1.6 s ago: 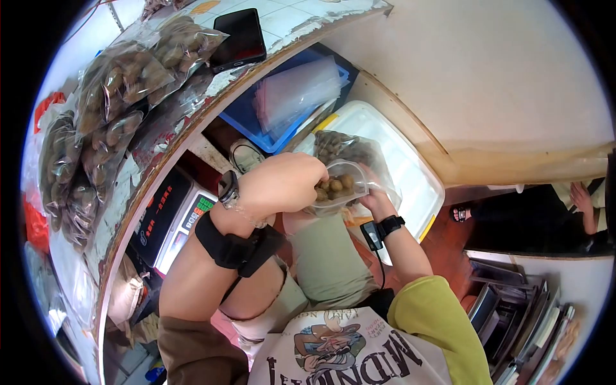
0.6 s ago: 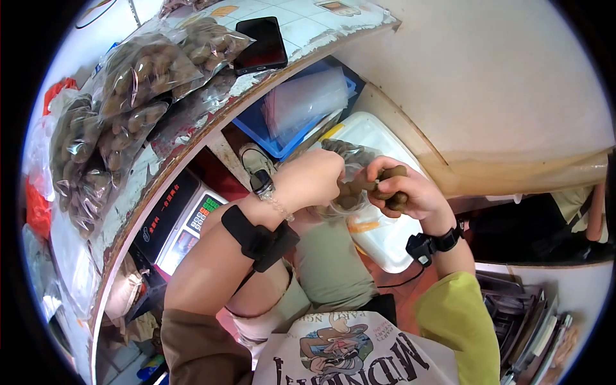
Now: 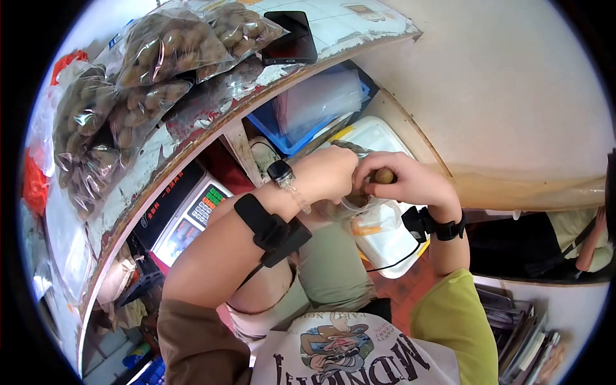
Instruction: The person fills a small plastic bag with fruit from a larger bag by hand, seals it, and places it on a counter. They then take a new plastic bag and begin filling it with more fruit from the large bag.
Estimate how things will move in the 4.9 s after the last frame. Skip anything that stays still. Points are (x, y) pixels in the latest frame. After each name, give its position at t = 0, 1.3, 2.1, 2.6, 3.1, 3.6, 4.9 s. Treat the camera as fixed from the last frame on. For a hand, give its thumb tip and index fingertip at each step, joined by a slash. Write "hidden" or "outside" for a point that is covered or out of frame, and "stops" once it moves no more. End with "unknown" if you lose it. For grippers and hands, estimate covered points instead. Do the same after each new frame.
left hand: (341, 186)/(343, 180) (331, 185)/(337, 175) (326, 174)/(336, 167) (326, 169)/(331, 171) (323, 162)/(335, 162) (327, 185)/(322, 171) (328, 173)/(326, 169)
right hand: (371, 190)/(358, 182) (358, 182)/(358, 170) (388, 202)/(385, 194) (383, 194)/(378, 191) (394, 201)/(392, 200) (381, 219)/(377, 216) (358, 200)/(355, 195)

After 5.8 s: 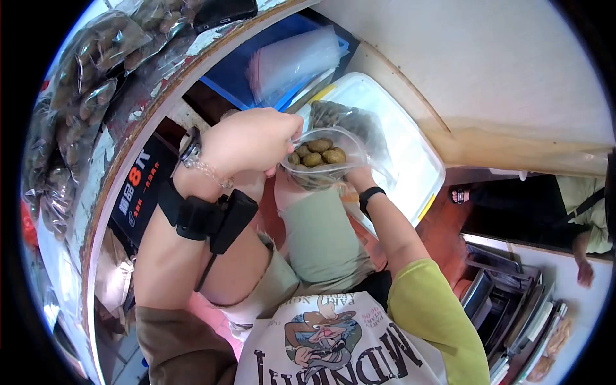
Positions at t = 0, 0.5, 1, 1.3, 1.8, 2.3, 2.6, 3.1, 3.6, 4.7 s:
small clear zip bag of fruit: (320, 158) (323, 158) (321, 157) (319, 159) (308, 168) (313, 164) (312, 166) (308, 169) (310, 165) (320, 162)
handful of green-brown fruit: hidden hidden hidden (379, 195) (340, 151) (352, 116) (346, 118) (334, 130) (343, 132) (368, 125)
left hand: (287, 144)/(288, 138) (290, 145)/(288, 140) (287, 147)/(285, 140) (289, 142)/(285, 131) (293, 141)/(284, 142) (288, 138)/(286, 139) (287, 138)/(285, 139) (286, 140)/(277, 150) (279, 147)/(279, 147) (292, 154)/(290, 155)
right hand: (338, 165)/(344, 153) (340, 165)/(341, 161) (350, 139)/(352, 133) (373, 171)/(361, 169) (334, 158)/(318, 138) (326, 107)/(325, 93) (319, 112)/(322, 101) (308, 130)/(311, 117) (324, 138)/(323, 121) (358, 103)/(355, 97)

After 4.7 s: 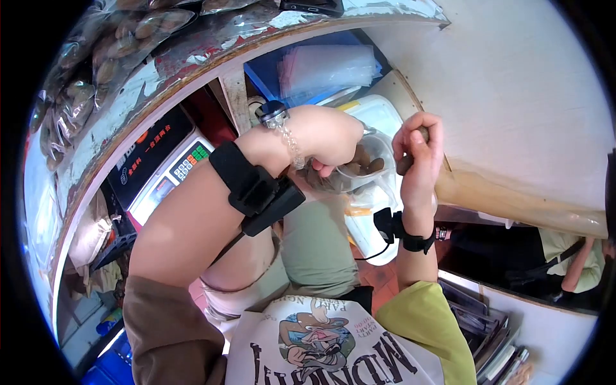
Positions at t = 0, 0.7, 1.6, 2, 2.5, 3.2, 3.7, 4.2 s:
small clear zip bag of fruit: (356, 168) (353, 163) (394, 216) (372, 189) (373, 188) (376, 178) (390, 183) (377, 184)
handful of green-brown fruit: (414, 147) (414, 168) (468, 267) (438, 234) (426, 216) (440, 206) hidden hidden
left hand: (333, 154)/(329, 154) (314, 150)/(308, 163) (397, 137)/(393, 142) (368, 149)/(358, 145) (358, 161)/(350, 158) (358, 169)/(351, 154) (365, 174)/(360, 163) (363, 155)/(360, 143)
right hand: (411, 127)/(409, 121) (403, 164)/(396, 158) (447, 235)/(456, 238) (424, 213)/(429, 212) (410, 206)/(413, 200) (424, 196)/(422, 186) (380, 162)/(374, 157) (391, 200)/(406, 175)

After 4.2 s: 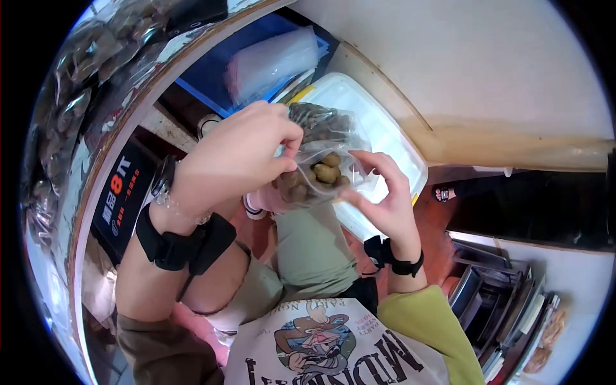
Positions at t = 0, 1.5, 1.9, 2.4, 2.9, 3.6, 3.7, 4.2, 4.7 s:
small clear zip bag of fruit: (318, 177) (318, 171) (318, 171) (323, 171) (325, 171) (331, 169) (332, 171) (329, 178) (313, 172)
left hand: (290, 152)/(282, 141) (288, 158)/(285, 154) (300, 154)/(294, 147) (300, 158)/(291, 153) (303, 153)/(296, 152) (317, 148)/(313, 147) (318, 148)/(314, 146) (325, 155)/(321, 151) (307, 141)/(303, 134)
right hand: (344, 188)/(354, 156) (361, 168)/(368, 161) (356, 167)/(364, 159) (350, 168)/(356, 158) (355, 162)/(359, 163) (351, 157)/(354, 156) (354, 158)/(357, 156) (341, 163)/(346, 158) (338, 161)/(341, 155)

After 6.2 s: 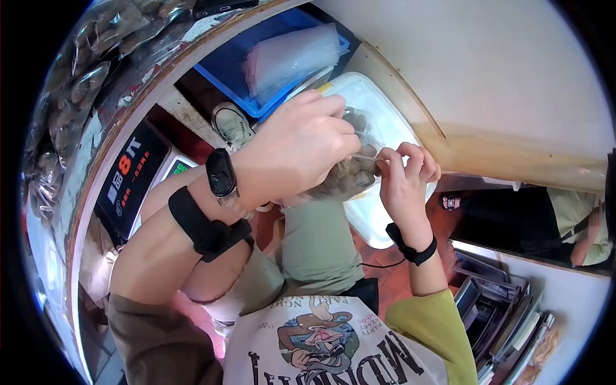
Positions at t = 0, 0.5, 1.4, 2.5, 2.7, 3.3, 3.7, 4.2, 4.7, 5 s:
small clear zip bag of fruit: (345, 175) (341, 171) (347, 171) (400, 120) (379, 92) hidden hidden hidden hidden hidden
left hand: (338, 155)/(336, 149) (334, 148)/(327, 144) (346, 181)/(347, 147) (413, 138)/(389, 87) (388, 117)/(365, 86) unknown
right hand: (383, 162)/(383, 153) (391, 162)/(390, 153) (381, 164)/(383, 162) (412, 167)/(385, 126) (394, 146)/(392, 115) unknown

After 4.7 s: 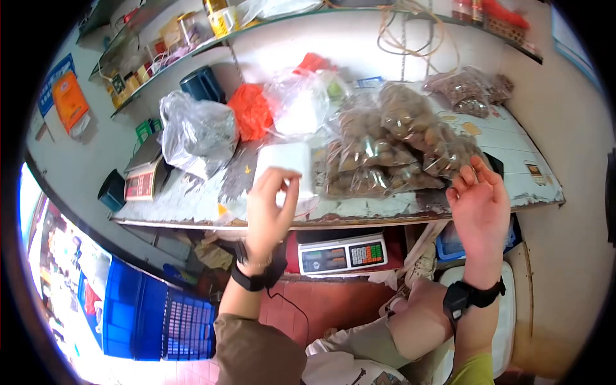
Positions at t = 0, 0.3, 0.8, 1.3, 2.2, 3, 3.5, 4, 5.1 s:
empty clear zip bag: (284, 171) (284, 171) (279, 178) (278, 182) (280, 212) (458, 224) (468, 270) (473, 278) (510, 331)
left hand: (296, 181)/(296, 174) (294, 227)/(295, 220) (284, 195)/(287, 179) (283, 207)/(286, 199) (306, 243)/(307, 234) (238, 221)/(236, 183) (503, 250)/(509, 208) (505, 274)/(521, 233) (482, 338)/(498, 339)
right hand: (481, 167)/(470, 157) (348, 202)/(349, 191) (325, 217)/(327, 209) (324, 223)/(326, 219) (326, 231)/(324, 223) (480, 258)/(487, 257) (460, 281)/(463, 281) (464, 283)/(466, 285) (518, 313)/(518, 309)

